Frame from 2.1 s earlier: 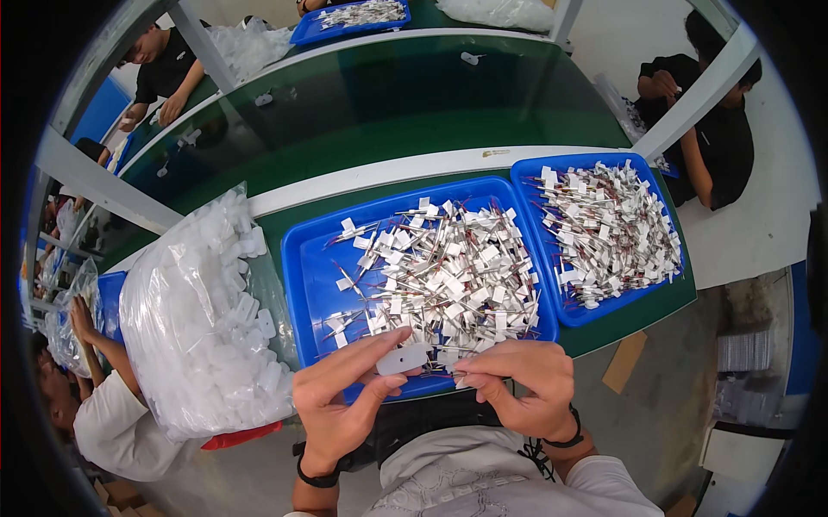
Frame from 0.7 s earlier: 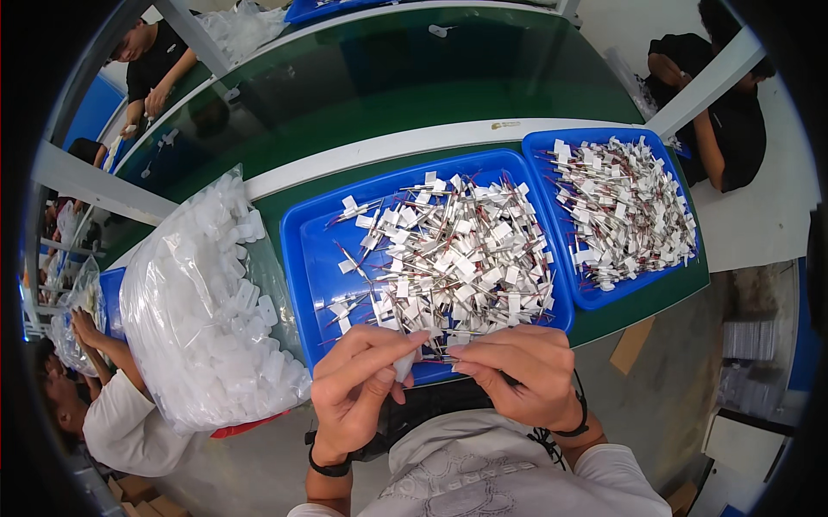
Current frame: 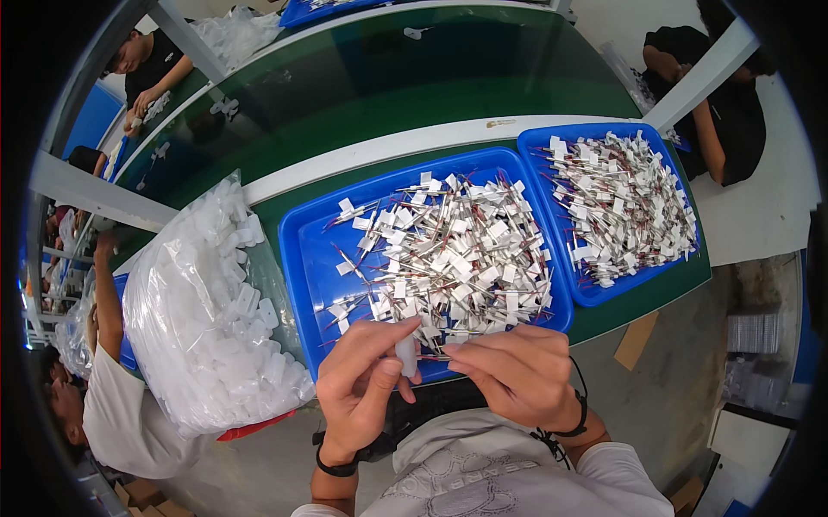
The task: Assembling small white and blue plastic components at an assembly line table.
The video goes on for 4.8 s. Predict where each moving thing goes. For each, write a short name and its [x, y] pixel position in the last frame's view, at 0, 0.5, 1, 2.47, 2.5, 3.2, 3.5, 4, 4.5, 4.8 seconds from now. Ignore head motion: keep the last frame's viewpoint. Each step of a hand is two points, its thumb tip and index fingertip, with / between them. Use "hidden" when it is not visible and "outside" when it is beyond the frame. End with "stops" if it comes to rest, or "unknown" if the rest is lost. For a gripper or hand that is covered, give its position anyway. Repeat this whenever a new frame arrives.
translucent white plastic cap: [406, 354] [431, 356] [434, 368] [310, 118] [315, 101] [279, 72] stops
wired component with white tag: [437, 357] [447, 357] [448, 369] [319, 119] [312, 92] [282, 80] stops
translucent white plastic cap: hidden hidden hidden hidden hidden hidden [281, 372] [356, 375] [315, 374] [333, 371]
wired component with white tag: hidden hidden hidden hidden hidden hidden hidden hidden [398, 385] [374, 385]
left hand: [396, 358]/[408, 320] [429, 368]/[425, 334] [428, 366]/[431, 349] [265, 182]/[246, 162] [253, 190]/[236, 173] [267, 318]/[259, 303] [307, 353]/[295, 322] [377, 374]/[378, 347] [334, 371]/[355, 345] [346, 371]/[366, 345]
right hand: [458, 365]/[457, 346] [452, 361]/[460, 349] [462, 368]/[462, 366] [521, 341]/[516, 332] [518, 347]/[514, 338] [501, 361]/[499, 352] [480, 330]/[485, 317] [425, 267]/[433, 258] [425, 370]/[423, 360] [414, 379]/[408, 367]

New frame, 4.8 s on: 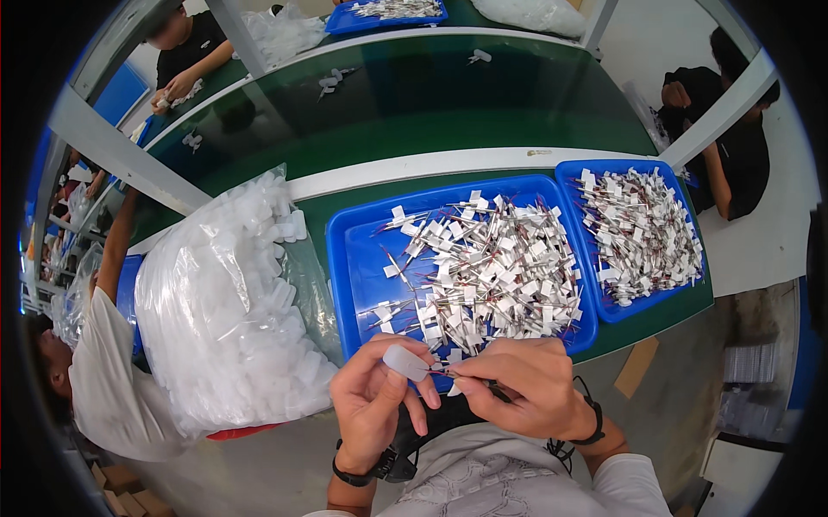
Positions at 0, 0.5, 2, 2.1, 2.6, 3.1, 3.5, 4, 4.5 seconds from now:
translucent white plastic cap: [406, 363] [431, 364] [400, 192] [414, 116] [373, 53] stops
wired component with white tag: [448, 376] [452, 369] [424, 191] [423, 107] [362, 58] stops
wired component with white tag: hidden hidden hidden hidden hidden hidden [479, 296] [471, 352] [461, 356]
left hand: [398, 369]/[416, 346] [426, 374]/[428, 345] [360, 223]/[339, 177] [317, 207]/[284, 150] [315, 342]/[314, 329] [312, 328]/[306, 313] [320, 323]/[322, 302] [432, 358]/[453, 325] [439, 355]/[442, 341]
right hand: [465, 379]/[463, 367] [470, 376]/[464, 362] [533, 351]/[538, 329] [526, 355]/[530, 337] [509, 293]/[516, 290] [461, 240]/[474, 240] [497, 300]/[499, 290] [486, 364]/[490, 354] [487, 371]/[478, 354]

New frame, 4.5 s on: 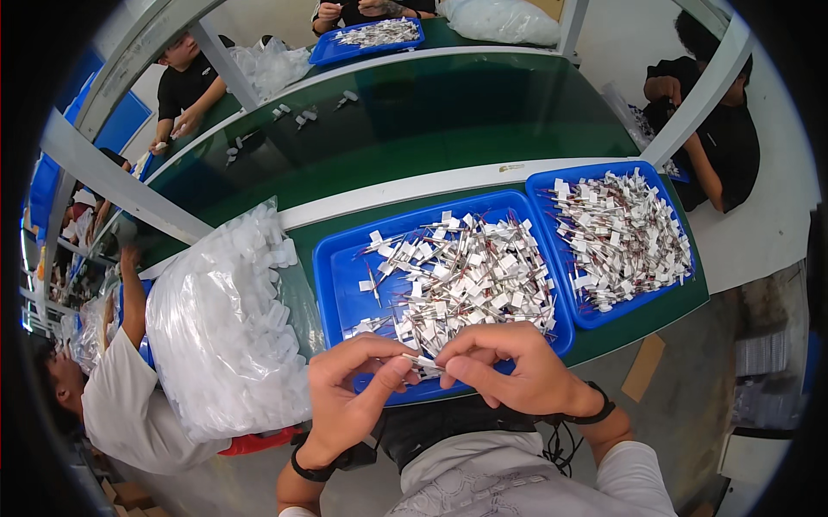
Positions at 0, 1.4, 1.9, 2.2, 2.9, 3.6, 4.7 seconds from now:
wired component with white tag: [427, 364] [467, 373] [507, 360] [510, 355] [487, 369] [428, 375] [437, 376]
translucent white plastic cap: hidden hidden hidden hidden [353, 349] [398, 371] [424, 370]
left hand: [407, 364]/[411, 352] [437, 385]/[443, 364] [279, 322]/[274, 307] [269, 312]/[266, 300] [343, 360]/[347, 323] [385, 377]/[391, 343] [430, 387]/[417, 354]
right hand: [450, 378]/[443, 363] [471, 381]/[464, 358] [515, 354]/[503, 344] [511, 353]/[496, 333] [491, 366]/[482, 353] [446, 387]/[444, 375] [450, 383]/[445, 367]

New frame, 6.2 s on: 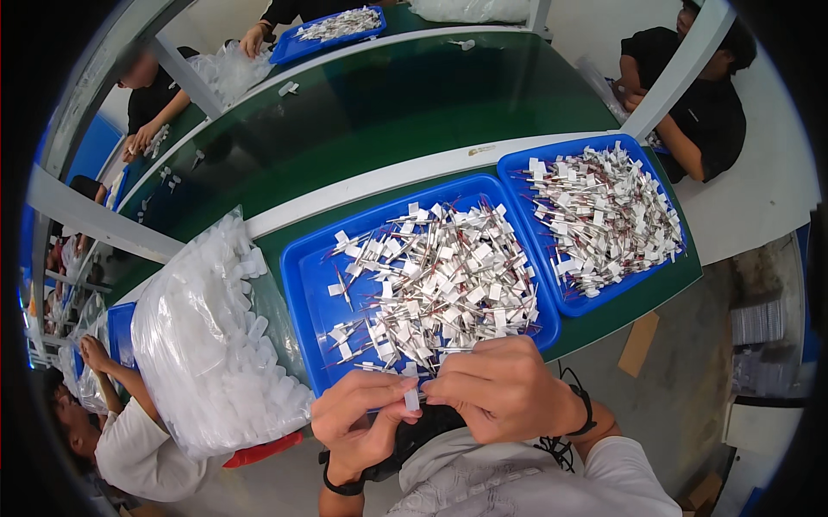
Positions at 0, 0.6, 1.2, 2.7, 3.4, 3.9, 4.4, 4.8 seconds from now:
wired component with white tag: [424, 396] [392, 383] [220, 177] stops
translucent white plastic cap: [411, 399] [375, 373] [218, 184] stops
wired component with white tag: hidden hidden hidden [399, 363] [429, 367] [418, 371] [433, 387] [453, 373]
left hand: [412, 396]/[407, 382] [377, 382]/[371, 374] [352, 398]/[342, 365] [385, 367]/[381, 368] [405, 365]/[421, 365] [375, 361]/[369, 335] [330, 359]/[331, 362] [266, 333]/[259, 320]
right hand: [446, 395]/[439, 394] [470, 378]/[463, 348] [490, 365]/[488, 349] [426, 382]/[422, 352] [437, 361]/[414, 347] [433, 369]/[431, 358] [436, 386]/[438, 379] [460, 364]/[459, 357]

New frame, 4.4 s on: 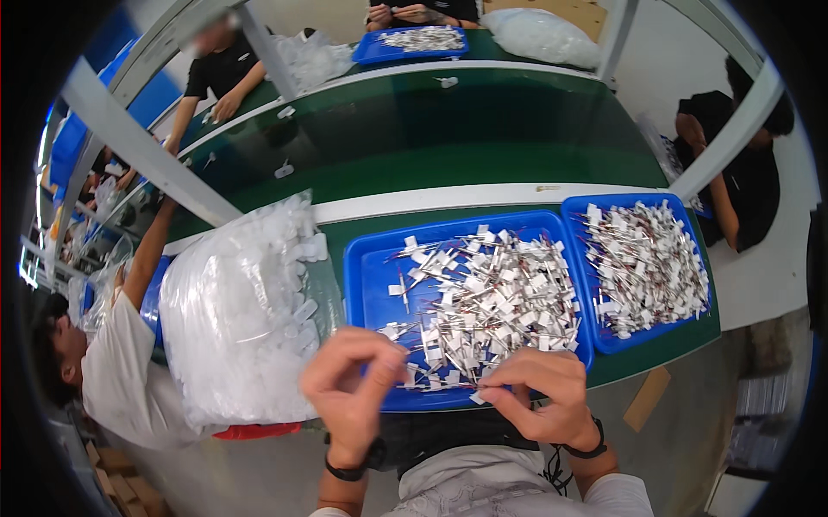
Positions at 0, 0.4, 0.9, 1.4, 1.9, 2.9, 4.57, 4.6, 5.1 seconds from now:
wired component with white tag: [479, 393] [498, 385] [516, 385] [502, 375] [486, 385] [472, 381] [480, 380] stops
translucent white plastic cap: hidden hidden [352, 309] [401, 365] [406, 353] [441, 366] [464, 383] stops
left hand: [391, 351]/[391, 354] [309, 317]/[306, 304] [346, 313]/[348, 307] [405, 369]/[405, 343] [413, 364]/[413, 332] [433, 375]/[434, 346] [460, 389]/[458, 367] [461, 389]/[458, 367] [456, 392]/[453, 374]
right hand: [481, 392]/[486, 386] [505, 377]/[507, 370] [520, 375]/[524, 368] [511, 370]/[512, 363] [493, 381]/[493, 372] [484, 390]/[487, 381] stops

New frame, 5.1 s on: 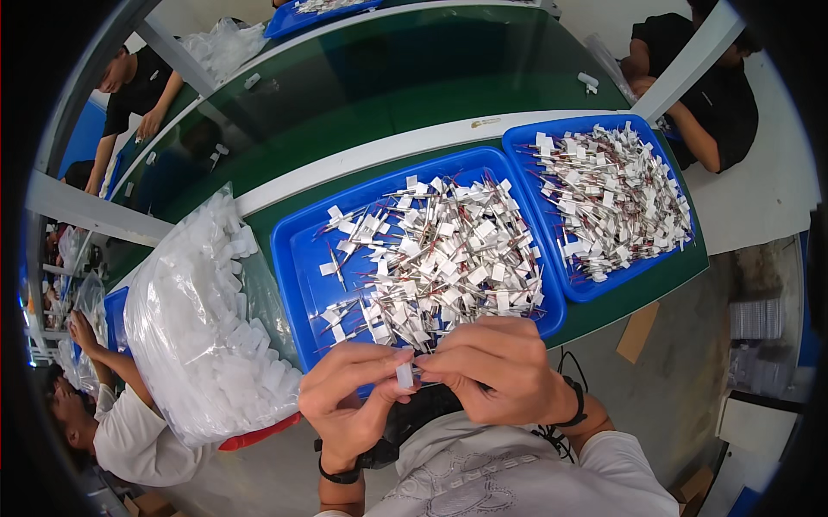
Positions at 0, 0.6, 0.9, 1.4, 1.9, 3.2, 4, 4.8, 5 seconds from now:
wired component with white tag: [418, 372] [431, 371] [283, 166] [210, 135] stops
translucent white plastic cap: [405, 375] [420, 369] [270, 183] [207, 141] stops
wired component with white tag: hidden hidden hidden hidden [403, 240] [500, 330] [465, 372] [445, 353] [432, 361]
translucent white plastic cap: hidden hidden hidden hidden hidden [359, 362] hidden [380, 365] [379, 365]
left hand: [407, 375]/[399, 356] [414, 377]/[410, 358] [275, 249]/[235, 207] [265, 356]/[265, 346] [246, 360]/[243, 353] [390, 359]/[386, 342] [402, 373]/[397, 365] [396, 379]/[372, 338] [396, 385]/[376, 343]
right hand: [433, 368]/[431, 368] [447, 373]/[440, 368] [478, 346]/[477, 318] [429, 264]/[425, 258] [416, 248]/[415, 243] [516, 320]/[523, 309] [471, 363]/[463, 357] [460, 356]/[459, 343] [443, 370]/[441, 360]

